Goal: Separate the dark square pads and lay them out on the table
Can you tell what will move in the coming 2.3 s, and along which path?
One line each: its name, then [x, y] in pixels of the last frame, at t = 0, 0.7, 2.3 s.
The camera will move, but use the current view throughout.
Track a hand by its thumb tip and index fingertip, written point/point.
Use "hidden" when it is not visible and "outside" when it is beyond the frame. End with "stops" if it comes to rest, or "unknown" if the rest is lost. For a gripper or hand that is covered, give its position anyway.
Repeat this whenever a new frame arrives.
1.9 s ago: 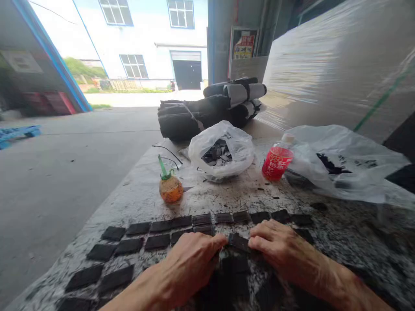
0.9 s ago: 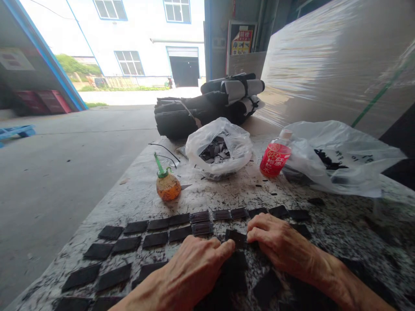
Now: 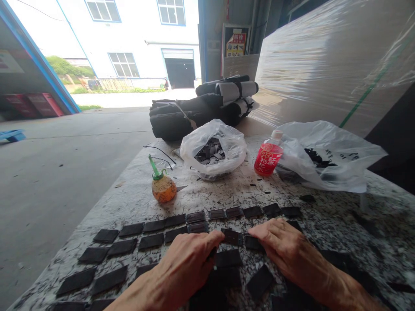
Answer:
left hand: [212, 250]/[224, 245] [217, 225]/[228, 232] [225, 271]/[221, 278]
right hand: [265, 241]/[249, 237] [214, 292]/[234, 299] [224, 270]/[237, 282]

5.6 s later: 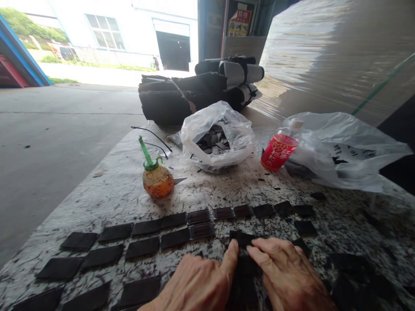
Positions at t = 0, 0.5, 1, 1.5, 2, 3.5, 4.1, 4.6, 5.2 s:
dark-handled hand tool: hidden hidden hidden [215, 286] [179, 286] [169, 281] [138, 302] outside outside
dark square pad: hidden hidden hidden hidden hidden [195, 289] [190, 274] outside outside
left hand: [215, 287]/[233, 241] [223, 304]/[235, 243] [209, 295]/[233, 240] [190, 310]/[230, 262] [183, 298]/[206, 274] [188, 282]/[204, 266] [165, 264]/[184, 251] outside unknown
right hand: [268, 265]/[249, 250] [259, 249]/[250, 250] [275, 259]/[254, 248] [252, 258]/[233, 242] [252, 259]/[230, 249] [198, 285]/[200, 237] [204, 271]/[205, 230] outside/[197, 264] outside

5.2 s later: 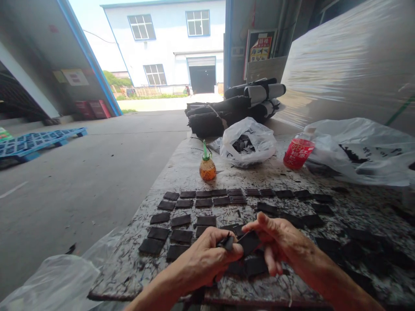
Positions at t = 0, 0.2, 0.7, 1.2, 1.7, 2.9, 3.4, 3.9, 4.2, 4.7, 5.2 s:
dark-handled hand tool: [226, 244] [232, 253] [235, 266] [229, 247] [236, 232] hidden [189, 265] [188, 260] [188, 259] [236, 236] [239, 219]
dark square pad: [248, 243] [251, 254] [258, 268] hidden hidden hidden hidden hidden hidden hidden hidden
left hand: [243, 249]/[231, 259] [250, 257]/[241, 268] [254, 269]/[248, 283] [246, 230]/[249, 236] [243, 234]/[250, 243] unknown
right hand: [252, 218]/[244, 242] [248, 238]/[251, 256] [261, 256]/[253, 260] [308, 234]/[296, 231] [310, 216]/[304, 211] [277, 268]/[259, 248] [264, 246]/[248, 231] [265, 240]/[251, 230] [266, 238]/[252, 231] [251, 240]/[242, 228] [239, 216]/[242, 228]

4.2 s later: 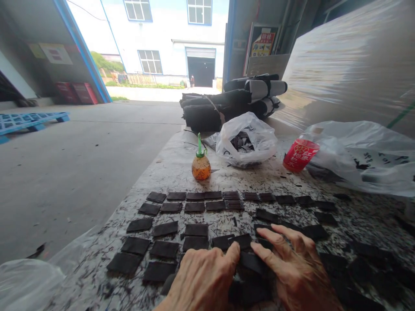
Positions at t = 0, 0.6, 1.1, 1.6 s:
dark-handled hand tool: [169, 283] [232, 253] [237, 233] [234, 230]
left hand: [220, 271]/[236, 252] [226, 269]/[240, 229] [253, 229]/[254, 229] [244, 223]/[243, 237]
right hand: [267, 255]/[250, 246] [251, 260]/[240, 244] [238, 232]/[240, 244] [246, 227]/[247, 235]

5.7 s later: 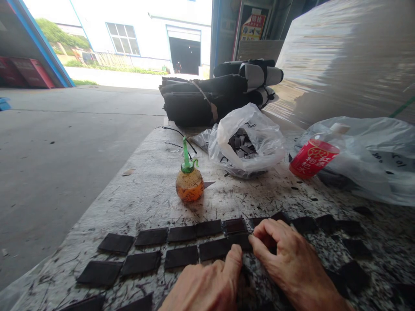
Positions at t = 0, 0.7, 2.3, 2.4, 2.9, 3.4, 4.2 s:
right hand: [257, 237]/[258, 246] [253, 264]/[233, 243] [242, 222]/[236, 225] [242, 222]/[235, 224] [243, 218]/[236, 216] [259, 250]/[237, 233] [255, 244]/[234, 228]

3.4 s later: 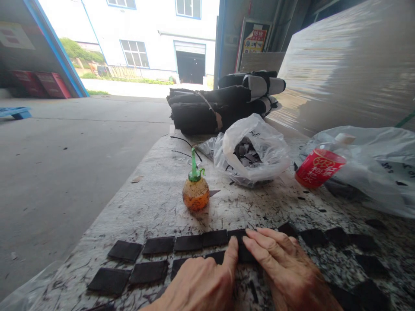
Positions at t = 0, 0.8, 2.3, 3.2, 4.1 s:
dark-handled hand tool: hidden hidden [215, 231] [166, 259] [167, 254]
left hand: [222, 281]/[233, 234] [212, 245]/[217, 236] [216, 245]/[215, 236] [211, 270]/[239, 245] [214, 255]/[234, 253]
right hand: [267, 262]/[244, 244] [262, 256]/[240, 238] [262, 253]/[243, 237] [258, 257]/[243, 237] [264, 236]/[252, 234]

